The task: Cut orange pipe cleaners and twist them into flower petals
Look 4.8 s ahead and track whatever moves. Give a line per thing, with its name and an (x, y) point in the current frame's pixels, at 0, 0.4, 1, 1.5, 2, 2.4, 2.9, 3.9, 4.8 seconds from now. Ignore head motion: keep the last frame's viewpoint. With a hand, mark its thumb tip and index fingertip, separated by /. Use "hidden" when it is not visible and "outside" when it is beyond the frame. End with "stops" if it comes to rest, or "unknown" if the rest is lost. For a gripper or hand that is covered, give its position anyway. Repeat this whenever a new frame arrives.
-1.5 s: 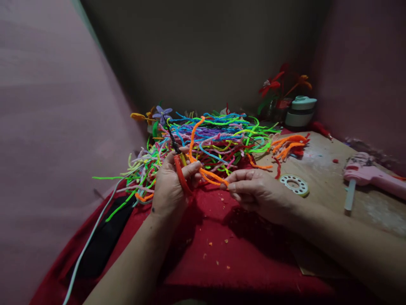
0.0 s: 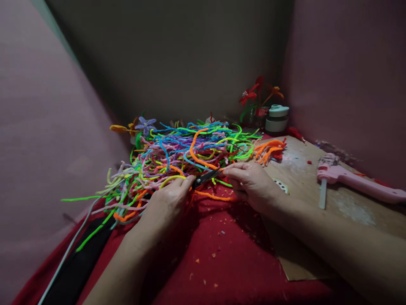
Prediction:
scissors with red and yellow handles: (192, 184) (193, 184) (192, 185) (193, 184) (193, 184) (193, 185) (178, 173) (179, 178) (180, 177)
orange pipe cleaner: (192, 155) (192, 155) (188, 156) (189, 152) (188, 154) (188, 156) (186, 155) (184, 169) (187, 168)
left hand: (185, 193)/(195, 183) (185, 194)/(194, 182) (186, 194)/(193, 189) (187, 194)/(194, 191) (186, 194)/(195, 184) (183, 197)/(193, 184) (199, 184)/(191, 171) (201, 185)/(193, 175) (209, 190)/(194, 188)
right hand: (222, 173)/(230, 178) (221, 174)/(228, 178) (223, 173)/(229, 178) (220, 175)/(230, 180) (221, 175)/(229, 179) (221, 176)/(231, 179) (217, 181)/(226, 184) (206, 203)/(208, 206) (208, 205)/(208, 208)

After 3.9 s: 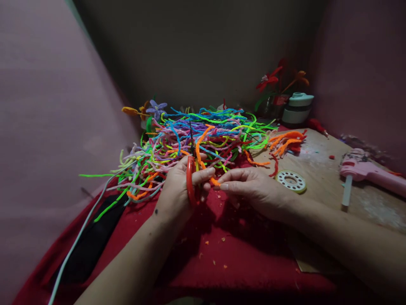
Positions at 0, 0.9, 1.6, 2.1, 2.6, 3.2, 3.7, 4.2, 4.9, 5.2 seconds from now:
scissors with red and yellow handles: (193, 160) (195, 159) (208, 166) stops
orange pipe cleaner: (198, 152) (202, 151) (228, 123) (229, 120) (231, 121) (234, 121) (222, 123) (216, 126) stops
left hand: (216, 169)/(207, 159) (224, 174)/(209, 171) (200, 174)/(210, 160) (196, 174)/(206, 158) (194, 175)/(204, 158) (192, 177)/(203, 158) stops
right hand: (220, 188)/(221, 191) (222, 190)/(221, 193) (244, 153)/(254, 158) (248, 149)/(249, 149) (249, 154)/(245, 147) (248, 156)/(249, 150) (253, 155)/(250, 149) (253, 154)/(261, 151) (253, 151)/(266, 149) (252, 152)/(265, 150)

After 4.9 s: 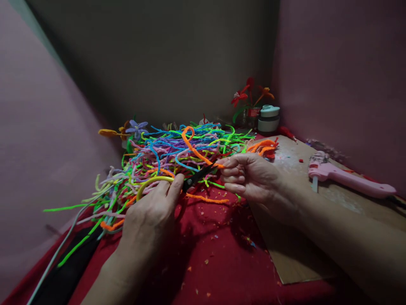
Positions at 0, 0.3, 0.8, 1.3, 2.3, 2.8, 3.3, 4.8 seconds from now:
scissors with red and yellow handles: (185, 184) (185, 184) (182, 183) (159, 178) (184, 188) (184, 187) (184, 188) (182, 191)
orange pipe cleaner: (189, 146) (191, 145) (190, 144) (166, 169) (199, 147) (201, 145) (199, 147) (189, 154)
left hand: (168, 199)/(181, 177) (168, 197)/(180, 176) (180, 195)/(184, 179) (189, 190)/(182, 184) (175, 199)/(185, 184) (175, 198)/(184, 184) (173, 203)/(183, 185) (170, 205)/(182, 184)
right hand: (226, 166)/(236, 164) (226, 167)/(237, 164) (216, 166)/(224, 170) (196, 204)/(199, 210) (212, 171)/(216, 175) (213, 170)/(214, 171) (213, 171)/(214, 175) (218, 176)/(219, 176)

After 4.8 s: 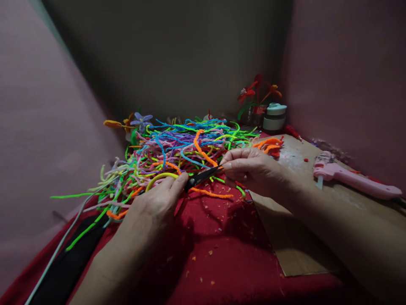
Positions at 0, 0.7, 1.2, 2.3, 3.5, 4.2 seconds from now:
scissors with red and yellow handles: (187, 184) (189, 184) (184, 186) (202, 200) stops
orange pipe cleaner: (197, 147) (196, 146) (206, 139) (173, 154) (158, 162) (153, 164)
left hand: (176, 197)/(188, 177) (179, 195)/(191, 185) (181, 198)/(191, 192) (194, 158)/(202, 165) (99, 141)/(114, 142) (102, 136)/(123, 133)
right hand: (226, 170)/(227, 170) (225, 171)/(227, 170) (226, 160)/(238, 164) (205, 185)/(211, 194) (218, 180)/(221, 188) (222, 181)/(219, 186)

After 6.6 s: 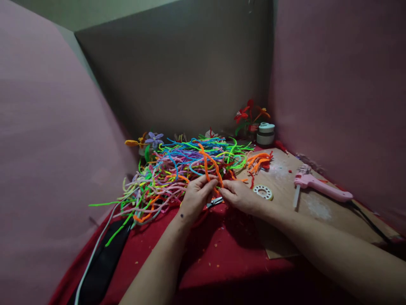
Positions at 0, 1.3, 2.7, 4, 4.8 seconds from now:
orange pipe cleaner: (214, 178) (207, 176) (210, 175) (206, 184) (210, 180)
left hand: (220, 181)/(219, 182) (221, 181)/(218, 190) (218, 180)/(213, 187) (208, 174)/(202, 183) (214, 187)/(218, 188)
right hand: (219, 189)/(223, 197) (218, 186)/(219, 199) (213, 193)/(218, 198) (212, 194)/(214, 198) (216, 186)/(218, 188)

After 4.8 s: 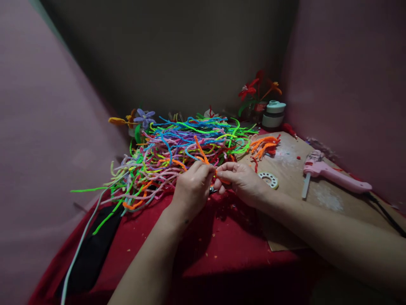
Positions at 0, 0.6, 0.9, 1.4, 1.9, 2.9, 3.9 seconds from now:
orange pipe cleaner: (209, 166) (208, 167) (212, 160) (207, 163) (207, 166) (214, 167) (216, 171)
left hand: (214, 174)/(217, 176) (198, 166)/(198, 165) (190, 163)/(190, 167) (213, 169)/(211, 173) (212, 165)/(206, 170) (218, 169)/(216, 173) (214, 179)/(213, 183)
right hand: (215, 174)/(218, 176) (217, 176)/(219, 176) (218, 169)/(217, 168) (214, 176)/(214, 181) (212, 179)/(212, 186) (214, 172)/(219, 179) (218, 179)/(219, 186)

